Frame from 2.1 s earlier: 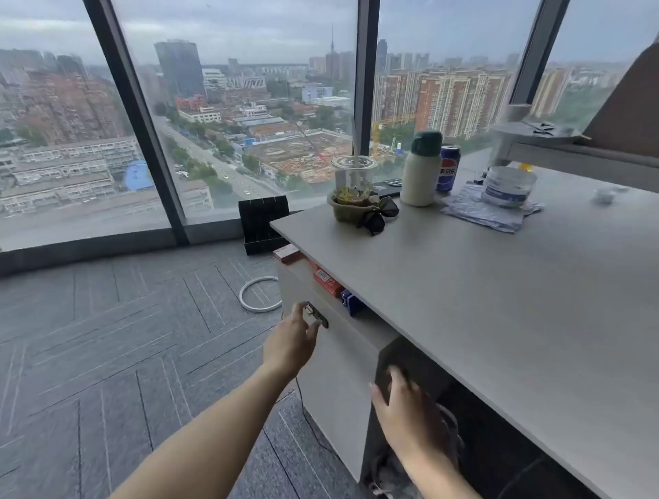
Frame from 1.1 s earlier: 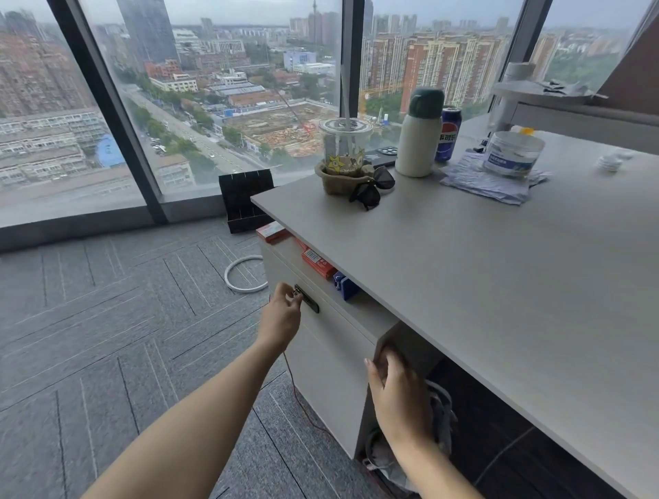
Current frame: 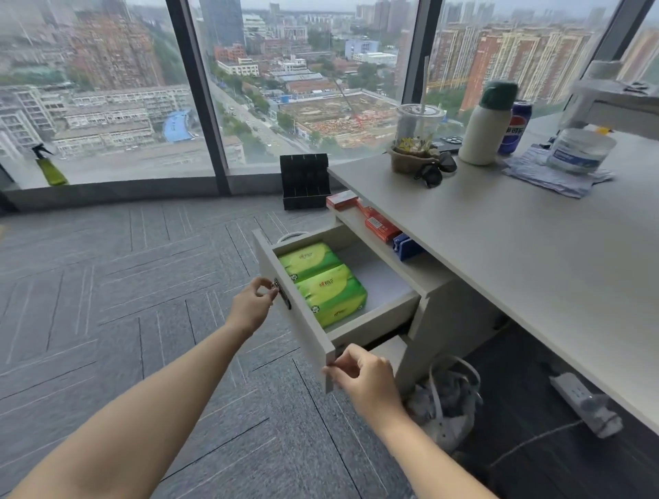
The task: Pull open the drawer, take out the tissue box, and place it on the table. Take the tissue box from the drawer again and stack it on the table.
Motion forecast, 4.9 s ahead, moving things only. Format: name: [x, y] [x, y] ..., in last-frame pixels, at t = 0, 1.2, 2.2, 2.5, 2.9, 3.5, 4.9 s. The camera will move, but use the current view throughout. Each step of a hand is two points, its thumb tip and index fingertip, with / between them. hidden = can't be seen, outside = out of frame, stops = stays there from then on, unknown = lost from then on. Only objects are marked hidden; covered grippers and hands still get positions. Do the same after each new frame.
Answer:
green tissue pack: [332, 295] [313, 304] [318, 264] [387, 219] [594, 260] outside hidden
left hand: [277, 289]/[274, 290] [320, 318]/[300, 268] [318, 288]/[310, 231] [391, 244]/[391, 173] [628, 283]/[622, 208] outside [304, 274]/[291, 240]
right hand: [320, 369]/[335, 373] [335, 313]/[321, 268] [344, 276]/[331, 229] [430, 236]/[421, 176] outside outside [324, 276]/[321, 245]

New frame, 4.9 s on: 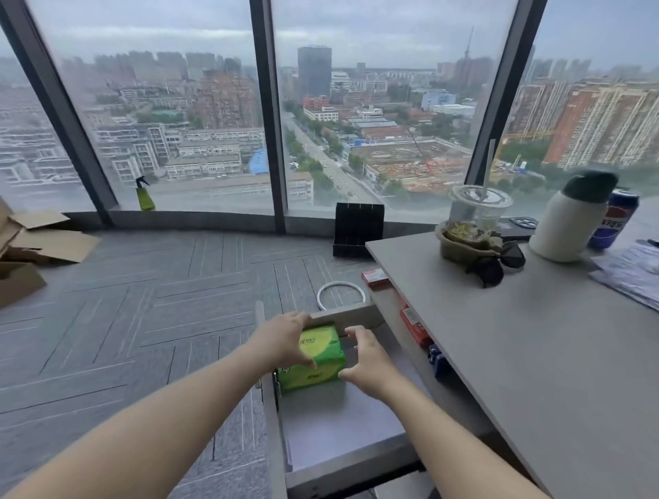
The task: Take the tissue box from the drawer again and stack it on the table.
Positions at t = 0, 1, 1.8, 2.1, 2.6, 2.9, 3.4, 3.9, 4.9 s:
green tissue pack: [312, 357] [313, 367] [321, 316] [376, 309] [602, 395] outside outside outside outside
left hand: [318, 365]/[312, 319] [301, 397]/[311, 337] [305, 345]/[318, 276] [367, 349]/[386, 263] outside outside outside outside [271, 465]/[271, 433]
right hand: [340, 372]/[344, 331] [326, 388]/[336, 335] [347, 339]/[345, 288] [404, 344]/[416, 286] outside outside unknown

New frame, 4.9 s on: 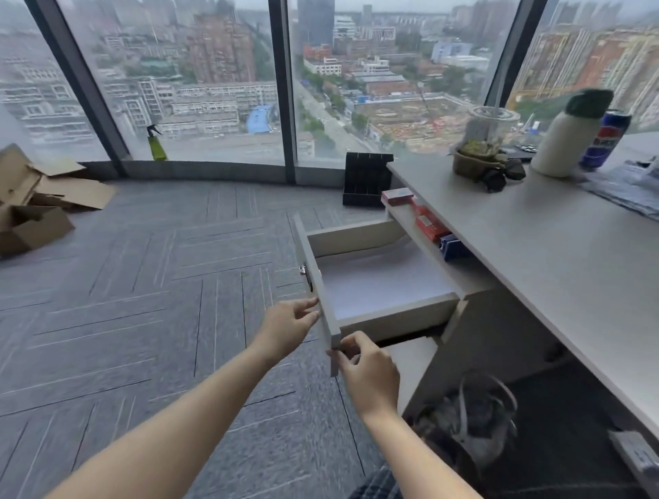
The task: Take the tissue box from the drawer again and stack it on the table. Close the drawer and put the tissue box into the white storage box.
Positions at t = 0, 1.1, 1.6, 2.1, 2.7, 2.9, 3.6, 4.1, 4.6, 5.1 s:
grey cabinet drawer: [366, 283] [409, 271] [419, 265] [423, 251] [423, 251] [423, 251] hidden hidden hidden hidden
left hand: [320, 313]/[317, 298] [414, 324]/[423, 283] [431, 318]/[442, 280] [454, 206]/[463, 198] outside outside outside unknown
right hand: [327, 347]/[340, 353] [446, 356]/[436, 327] [455, 352]/[448, 323] [448, 259]/[437, 245] outside outside outside unknown

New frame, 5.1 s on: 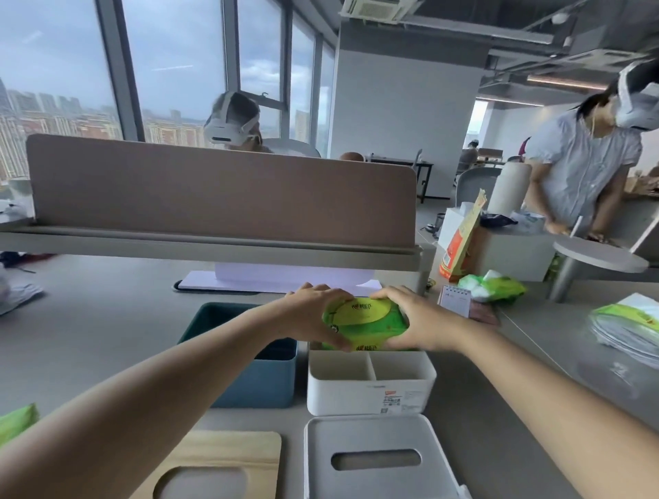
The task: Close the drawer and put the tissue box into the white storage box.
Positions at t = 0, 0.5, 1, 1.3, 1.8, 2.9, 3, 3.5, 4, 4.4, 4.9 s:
white slotted plastic lid: [379, 463] [379, 463] [379, 463] [379, 463] [377, 459] [405, 293] [404, 292] [394, 295] [389, 318] [365, 326] [366, 328]
left hand: [353, 347]/[353, 292] [355, 349]/[354, 287] [364, 416]/[369, 352] outside/[367, 477] outside [415, 419]/[366, 324] [399, 391]/[366, 324] [361, 334]/[330, 279] [363, 332]/[350, 293] [341, 330]/[333, 294] [337, 338]/[331, 298]
right hand: [378, 346]/[368, 297] [389, 345]/[380, 294] [421, 421]/[400, 367] outside/[393, 483] outside [464, 354]/[454, 279] [458, 361]/[473, 276] [456, 364]/[461, 287] [433, 374]/[442, 324] [413, 382]/[418, 332] [405, 374]/[410, 314]

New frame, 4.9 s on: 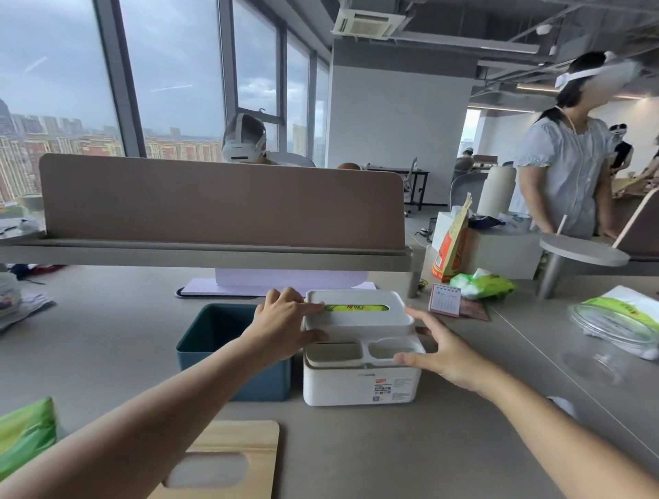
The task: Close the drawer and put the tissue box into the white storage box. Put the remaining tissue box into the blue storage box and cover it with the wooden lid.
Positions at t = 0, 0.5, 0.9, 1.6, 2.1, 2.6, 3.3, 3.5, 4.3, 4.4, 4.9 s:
left hand: [330, 331]/[325, 296] [324, 325]/[319, 298] [325, 328]/[320, 305] [333, 361]/[324, 308] [335, 368]/[331, 312] [348, 335]/[334, 290] [351, 334]/[341, 298] [352, 336]/[336, 300] [268, 303]/[276, 277] [211, 322]/[220, 290] outside
right hand: [392, 360]/[398, 308] [397, 370]/[399, 309] [395, 371]/[398, 314] [404, 358]/[396, 324] [405, 363]/[396, 325] [378, 318]/[384, 288] [379, 329]/[382, 293] [378, 329]/[385, 291] [312, 309]/[320, 285] [260, 331]/[266, 300] [21, 488]/[26, 381]

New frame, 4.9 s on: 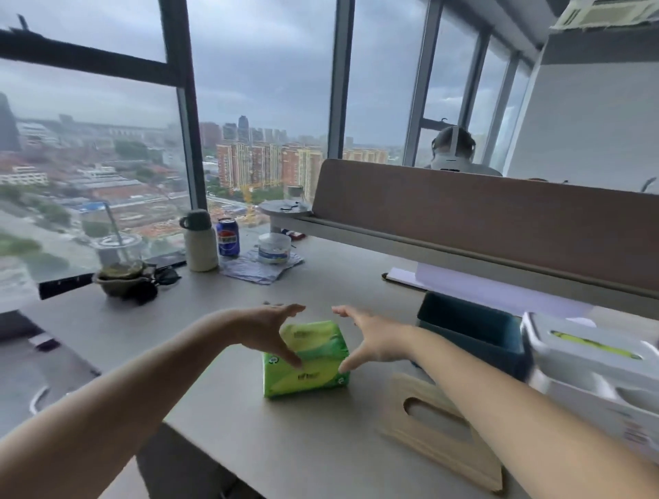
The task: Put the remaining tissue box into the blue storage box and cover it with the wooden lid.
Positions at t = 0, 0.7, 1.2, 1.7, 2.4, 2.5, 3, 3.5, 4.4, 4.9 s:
green tissue pack: [306, 359] [360, 300] [466, 303] [462, 331] [465, 327] [465, 327] [465, 327] [465, 327] [465, 327] hidden
wooden slotted lid: [443, 427] [443, 427] [443, 427] [443, 427] [443, 427] [443, 427] [433, 419] [451, 381] [466, 321] [466, 321]
left hand: [301, 368]/[305, 303] [341, 313]/[355, 261] [447, 310]/[474, 263] [443, 316]/[455, 320] [456, 352]/[466, 333] [445, 384]/[456, 355] [404, 457]/[425, 374] [421, 401]/[447, 341] [447, 332]/[454, 281] [447, 331]/[455, 282]
right hand: [337, 368]/[332, 306] [379, 319]/[375, 266] [497, 321]/[497, 274] [484, 330]/[485, 329] [479, 365]/[473, 337] [473, 394]/[465, 358] [466, 483]/[464, 388] [497, 438]/[481, 339] [502, 351]/[495, 294] [502, 349]/[496, 296]

